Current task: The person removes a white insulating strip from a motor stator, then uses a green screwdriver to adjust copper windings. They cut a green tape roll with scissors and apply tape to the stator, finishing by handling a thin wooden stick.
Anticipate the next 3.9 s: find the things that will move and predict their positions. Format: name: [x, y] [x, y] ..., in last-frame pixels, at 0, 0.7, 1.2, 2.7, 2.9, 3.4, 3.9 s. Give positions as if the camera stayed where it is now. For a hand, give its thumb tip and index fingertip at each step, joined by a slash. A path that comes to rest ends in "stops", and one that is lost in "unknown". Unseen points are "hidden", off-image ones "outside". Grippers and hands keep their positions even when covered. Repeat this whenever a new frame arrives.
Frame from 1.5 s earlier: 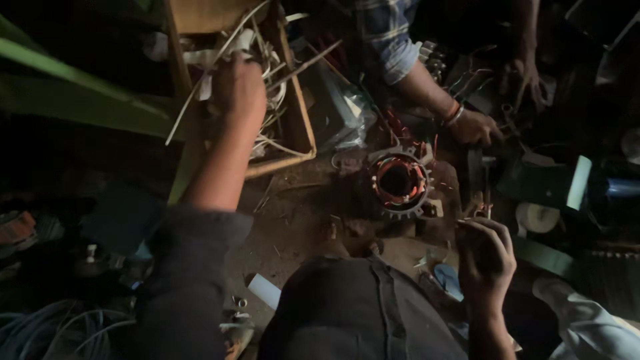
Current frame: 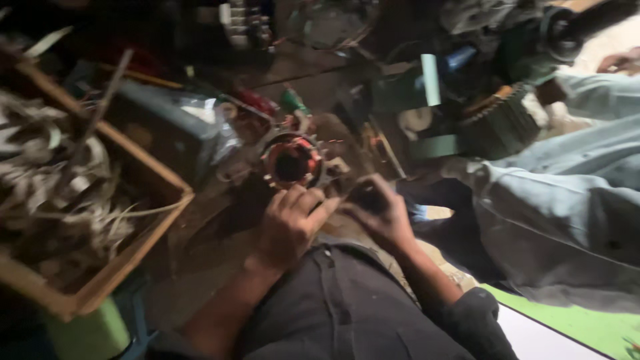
metal scissors: [380, 158] [379, 133] [410, 159] [388, 126] stops
short white insulating sleeve: hidden [423, 125] [407, 111] [327, 154] [329, 145] [353, 152] [422, 168]
left hand: [320, 218]/[335, 198] [381, 139]/[377, 137] [390, 107]/[385, 102] [310, 141]/[316, 132] [312, 143]/[316, 133] [323, 146]/[324, 141] [356, 167]/[357, 160]
right hand: [343, 204]/[355, 188] [360, 154]/[366, 147] [387, 169]/[384, 179] [331, 152]/[324, 144] [339, 146]/[330, 138] [364, 155]/[360, 150] [433, 177]/[432, 167]

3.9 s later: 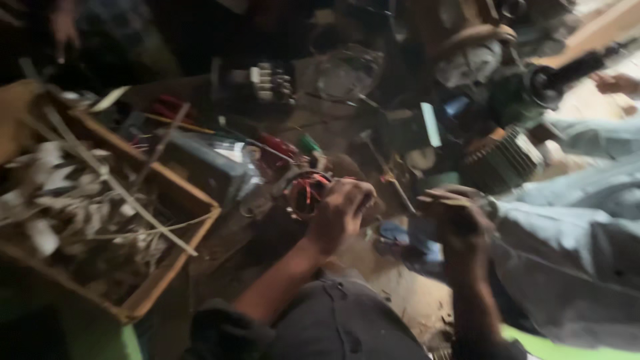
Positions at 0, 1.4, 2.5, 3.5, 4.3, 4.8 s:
short white insulating sleeve: [426, 199] [379, 190] [343, 186] stops
wooden box of insulation scraps: [95, 200] [95, 200] [110, 204] [124, 209] [124, 209] [106, 214]
left hand: [366, 200]/[367, 194] [374, 203]/[369, 186] [153, 296]/[126, 276] [166, 307]/[147, 288] [175, 314]/[157, 297] [160, 316]/[144, 309]
right hand: [438, 208]/[436, 199] [385, 202]/[386, 192] [259, 233]/[238, 204] [178, 204]/[170, 190] [162, 223]/[151, 168] [180, 317]/[123, 281]

